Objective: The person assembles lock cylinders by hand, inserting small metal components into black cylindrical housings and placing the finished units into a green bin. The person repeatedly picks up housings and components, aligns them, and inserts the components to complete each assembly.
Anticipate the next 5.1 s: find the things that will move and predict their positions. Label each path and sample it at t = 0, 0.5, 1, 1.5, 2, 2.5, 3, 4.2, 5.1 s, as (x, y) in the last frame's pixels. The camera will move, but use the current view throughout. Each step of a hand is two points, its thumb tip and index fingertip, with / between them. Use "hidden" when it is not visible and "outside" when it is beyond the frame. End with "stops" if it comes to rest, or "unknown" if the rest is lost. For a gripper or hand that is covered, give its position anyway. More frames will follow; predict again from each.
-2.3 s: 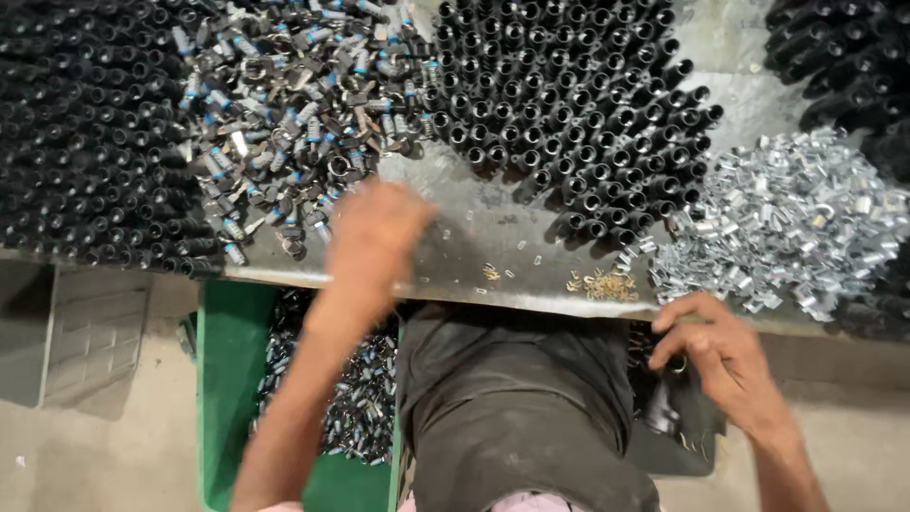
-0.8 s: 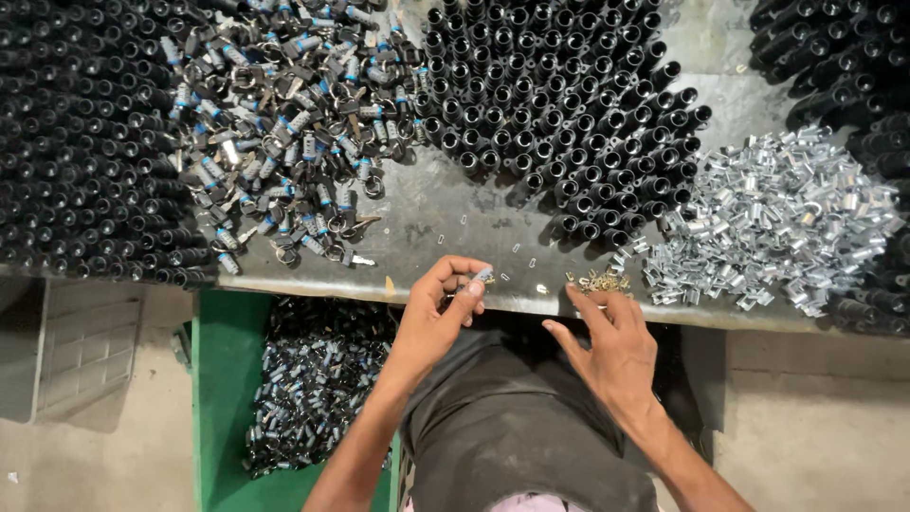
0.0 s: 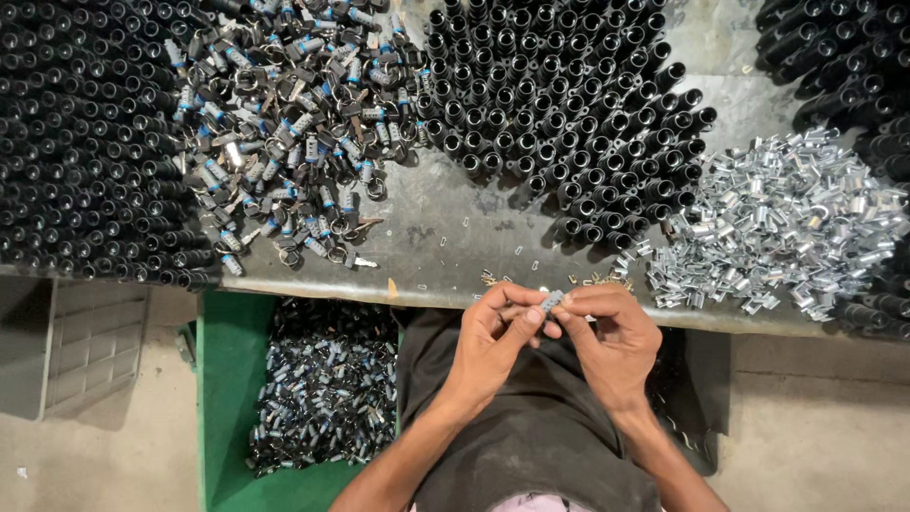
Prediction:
grey lock core with key: (550, 302) (586, 315) (584, 280) hidden hidden hidden hidden hidden hidden
black cylindrical housing: hidden hidden (550, 270) (548, 309) hidden hidden hidden hidden hidden
grey lock core with key: hidden hidden hidden hidden hidden (334, 193) (457, 258) (527, 322) (568, 330)
left hand: (538, 312)/(545, 303) (569, 304)/(567, 304) (554, 281)/(557, 257) (532, 311)/(559, 295) (434, 207)/(403, 186) (347, 185)/(330, 184) (448, 255)/(471, 255) (527, 330)/(533, 301) (570, 338)/(572, 313)
right hand: (563, 313)/(573, 307) (596, 310)/(575, 296) (593, 295)/(587, 264) (557, 308)/(562, 303) (652, 359)/(652, 336) (563, 325)/(564, 294) (582, 310)/(578, 282) (632, 294)/(636, 277) (630, 266)/(648, 258)

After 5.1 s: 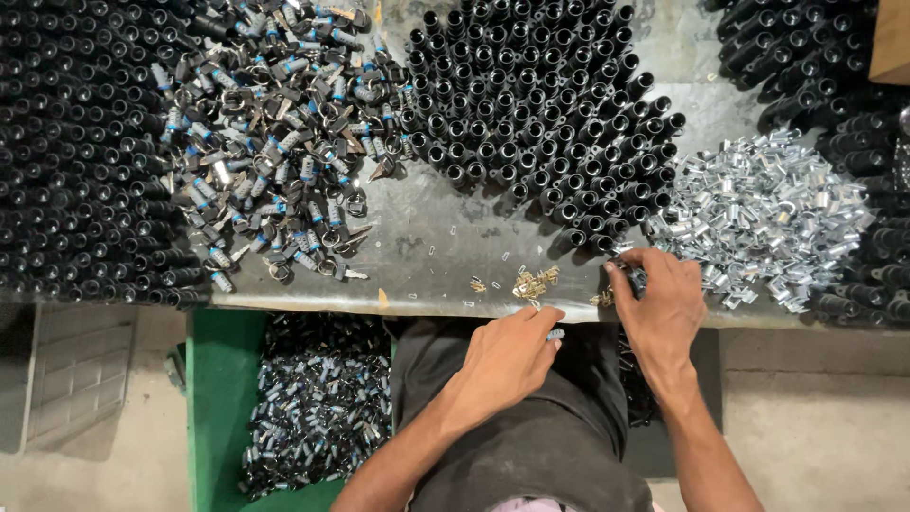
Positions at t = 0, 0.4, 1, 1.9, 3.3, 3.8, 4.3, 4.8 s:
grey lock core with key: (553, 334) (549, 335) (542, 336) (539, 323) (517, 316) (523, 313) (573, 334) (610, 308)
left hand: (555, 342)/(556, 317) (550, 343)/(550, 320) (544, 344)/(544, 318) (541, 333)/(543, 304) (518, 327)/(515, 311) (508, 309)/(523, 307) (550, 318)/(546, 317) (558, 277)/(546, 261)
right hand: (611, 268)/(628, 260) (631, 265)/(645, 245) (705, 240)/(712, 238) (639, 253)/(639, 234) (551, 327)/(556, 299) (548, 321)/(552, 311) (584, 330)/(565, 319) (608, 306)/(593, 294)

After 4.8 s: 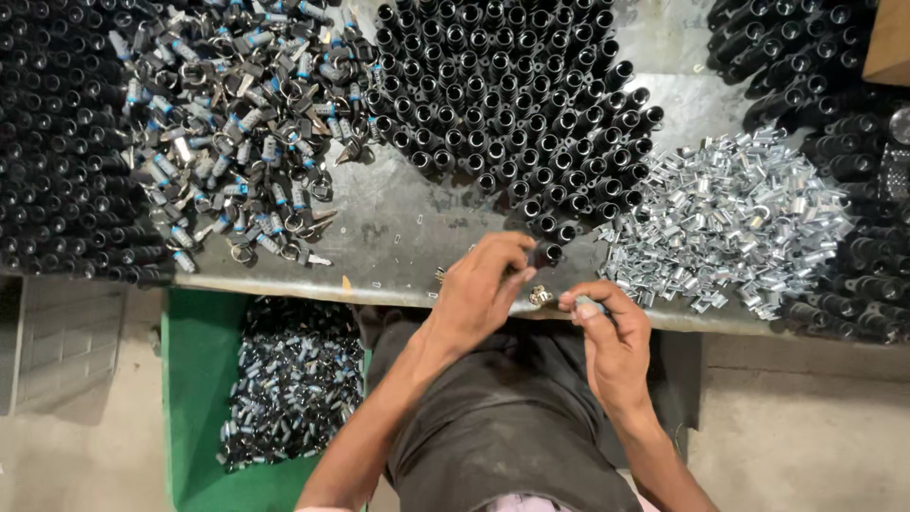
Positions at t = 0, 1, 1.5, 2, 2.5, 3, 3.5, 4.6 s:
grey lock core with key: hidden hidden hidden (484, 292) (497, 291) (546, 274) hidden hidden
black cylindrical housing: hidden hidden hidden hidden hidden (490, 209) (500, 298) hidden
left hand: (535, 272)/(524, 256) (569, 354)/(584, 288) (325, 208)/(309, 201) (465, 292)/(476, 283) (486, 299)/(490, 294) (499, 222)/(486, 213) (490, 296)/(514, 279) (428, 270)/(416, 258)
right hand: (585, 303)/(571, 291) (595, 342)/(601, 319) (507, 325)/(507, 301) (503, 296)/(513, 292) (509, 297)/(519, 285) (555, 284)/(535, 263) (519, 314)/(520, 297) (522, 323)/(535, 286)

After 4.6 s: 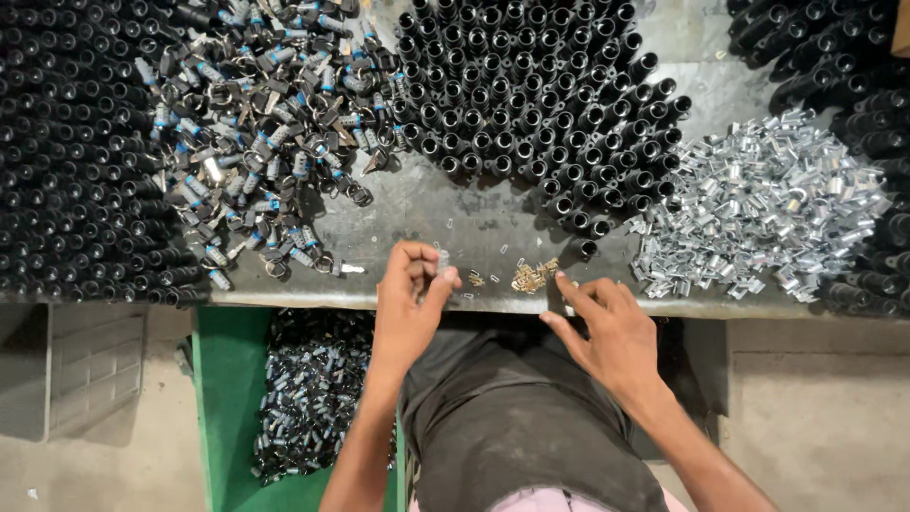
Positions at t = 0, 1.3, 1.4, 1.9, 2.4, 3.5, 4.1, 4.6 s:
grey lock core with key: (442, 265) (538, 295) (546, 301) (580, 310) (605, 322) hidden hidden hidden
black cylindrical housing: (586, 250) (586, 250) (586, 250) (586, 250) (586, 250) (535, 308) hidden hidden
left hand: (453, 270)/(440, 258) (530, 308)/(534, 292) (540, 313)/(542, 298) (568, 321)/(571, 307) (591, 331)/(587, 320) (522, 309)/(542, 293) (344, 178)/(311, 185) (373, 225)/(362, 207)
right hand: (549, 318)/(561, 280) (560, 304)/(568, 292) (565, 306)/(572, 294) (602, 319)/(607, 308) (614, 315)/(593, 304) (543, 313)/(552, 305) (600, 359)/(595, 334) (517, 316)/(512, 285)

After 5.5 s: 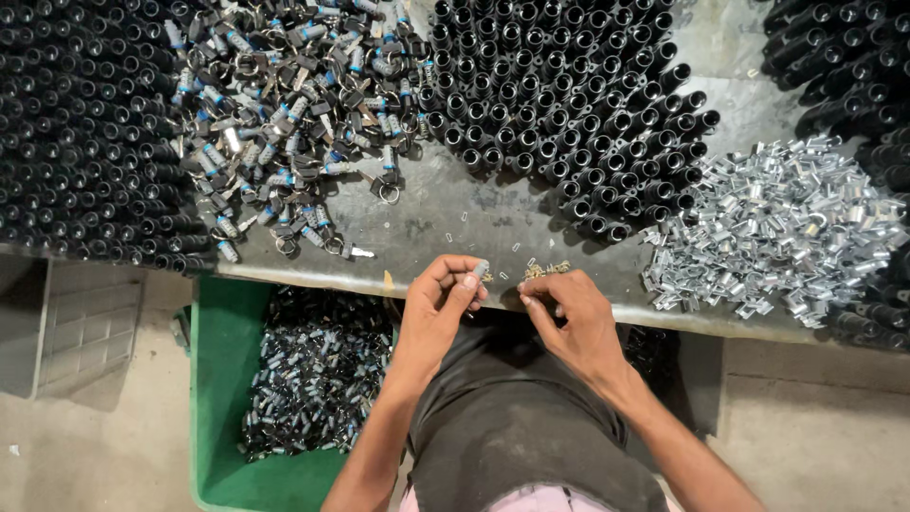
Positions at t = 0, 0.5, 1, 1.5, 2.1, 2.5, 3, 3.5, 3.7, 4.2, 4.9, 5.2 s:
grey lock core with key: (479, 272) (505, 282) (498, 285) (542, 294) (563, 262) (533, 277) hidden hidden hidden hidden hidden hidden
black cylindrical housing: hidden hidden hidden hidden (513, 195) (515, 277) (524, 298) hidden hidden hidden hidden hidden
grey lock core with key: hidden hidden hidden hidden hidden hidden hidden hidden hidden (480, 287) (537, 293) (576, 269)
left hand: (475, 276)/(484, 268) (500, 288)/(506, 278) (484, 281)/(507, 284) (520, 268)/(524, 279) (517, 208)/(507, 195) (525, 288)/(538, 267) (514, 306)/(538, 294) (364, 215)/(331, 213) (370, 219)/(351, 203) (470, 278)/(481, 274) (525, 304)/(527, 296) (491, 176)/(472, 167)
right hand: (527, 301)/(529, 289) (535, 292)/(534, 284) (529, 292)/(534, 282) (552, 286)/(537, 277) (570, 272)/(551, 251) (547, 293)/(545, 276) (535, 305)/(545, 294) (577, 366)/(570, 326) (502, 317)/(503, 283) (530, 299)/(526, 291) (544, 290)/(534, 279) (582, 268)/(560, 262)

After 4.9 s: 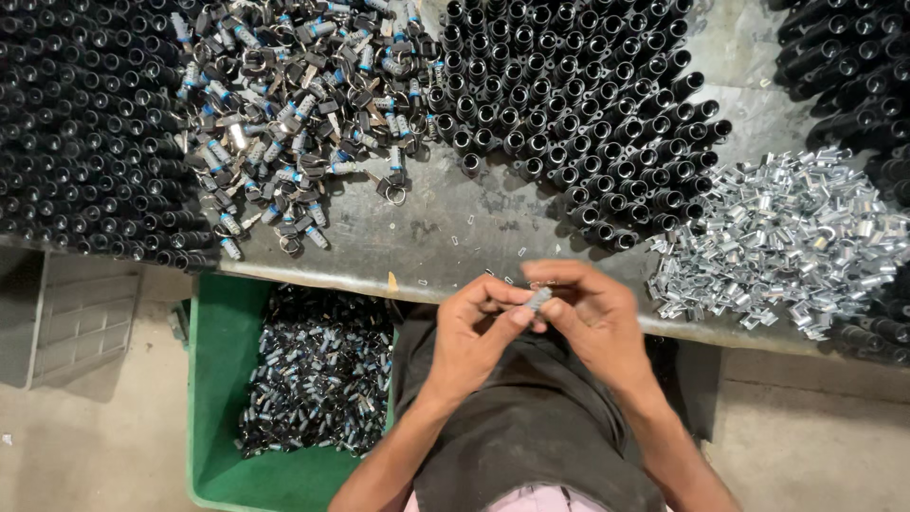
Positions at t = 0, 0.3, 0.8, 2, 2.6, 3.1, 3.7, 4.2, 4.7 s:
grey lock core with key: (537, 300) (576, 276) (537, 261) hidden hidden hidden hidden (440, 295) (396, 191)
black cylindrical housing: (471, 165) (470, 164) (500, 253) (531, 331) (499, 284) (433, 303) (456, 314) (548, 354) hidden
left hand: (525, 311)/(527, 303) (492, 181)/(473, 172) (516, 251)/(503, 234) (519, 350)/(527, 309) (491, 293)/(463, 282) (429, 304)/(426, 307) (466, 344)/(435, 295) (468, 300)/(462, 263) (394, 199)/(395, 189)
right hand: (544, 297)/(534, 285) (582, 275)/(560, 269) (549, 275)/(539, 251) (528, 318)/(521, 309) (521, 297)/(517, 275) (460, 321)/(450, 306) (484, 315)/(478, 303) (543, 327)/(541, 336) (559, 351)/(552, 320)

